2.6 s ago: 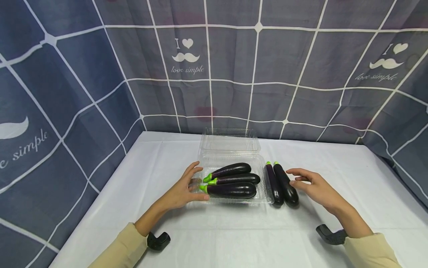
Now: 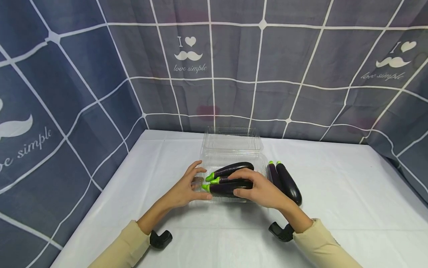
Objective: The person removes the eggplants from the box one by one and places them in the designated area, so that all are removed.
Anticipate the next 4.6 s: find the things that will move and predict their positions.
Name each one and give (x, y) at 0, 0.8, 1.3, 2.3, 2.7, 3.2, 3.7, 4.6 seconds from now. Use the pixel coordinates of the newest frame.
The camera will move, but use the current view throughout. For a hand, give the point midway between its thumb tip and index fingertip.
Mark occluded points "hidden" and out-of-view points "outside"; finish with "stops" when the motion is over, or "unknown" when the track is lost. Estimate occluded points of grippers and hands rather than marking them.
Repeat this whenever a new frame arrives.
dark purple eggplant with green stem: (233, 190) (233, 190) (233, 189) (238, 170) (242, 175) (244, 177) (245, 178) (255, 180)
right hand: (229, 187) (228, 191) (229, 191) (237, 178) (238, 178) (239, 179) (242, 179) (250, 181)

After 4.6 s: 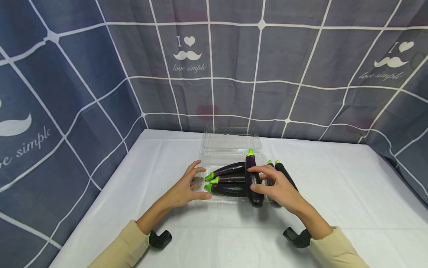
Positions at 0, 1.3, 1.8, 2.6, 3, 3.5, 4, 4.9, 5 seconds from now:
dark purple eggplant with green stem: (253, 179) (296, 184) (307, 183) (307, 185) (302, 184) stops
right hand: (249, 180) (292, 181) (305, 178) (304, 181) (301, 179) (299, 183) stops

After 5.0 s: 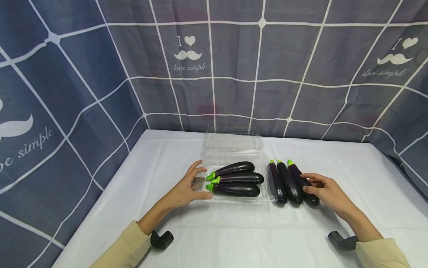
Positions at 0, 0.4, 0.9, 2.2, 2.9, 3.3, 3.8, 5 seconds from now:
right hand: (302, 183) (305, 182) (305, 182) (305, 183) (309, 179) (303, 177) (281, 175) (234, 182)

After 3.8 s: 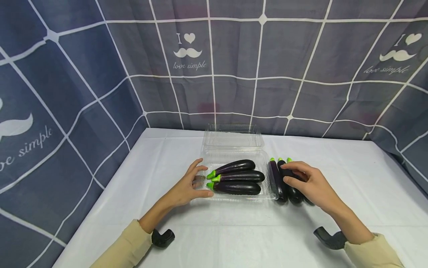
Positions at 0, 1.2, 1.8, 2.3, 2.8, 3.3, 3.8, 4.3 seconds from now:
dark purple eggplant with green stem: (235, 188) (235, 188) (235, 188) (233, 189) (232, 186) (234, 179) (240, 172) (242, 172)
right hand: (282, 174) (234, 181) (232, 187) (230, 189) (230, 186) (231, 180) (236, 173) (238, 171)

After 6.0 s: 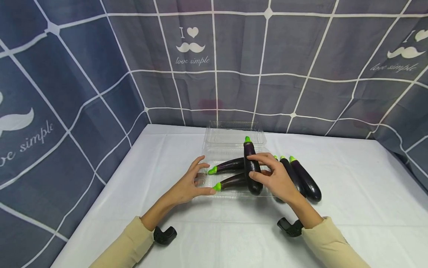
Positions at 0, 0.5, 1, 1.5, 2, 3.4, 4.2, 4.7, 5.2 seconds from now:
dark purple eggplant with green stem: (252, 167) (263, 169) (279, 172) (294, 173) (304, 173) (321, 174) (321, 180) stops
right hand: (248, 165) (259, 169) (275, 170) (291, 170) (301, 168) (318, 168) (316, 173) stops

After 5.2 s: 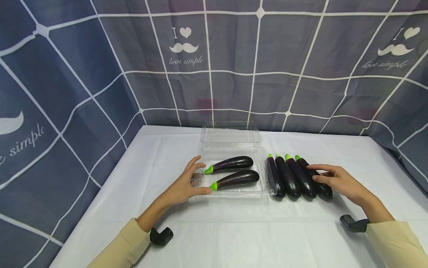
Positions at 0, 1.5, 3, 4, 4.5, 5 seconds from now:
right hand: (311, 173) (299, 166) (242, 178) (231, 183) stops

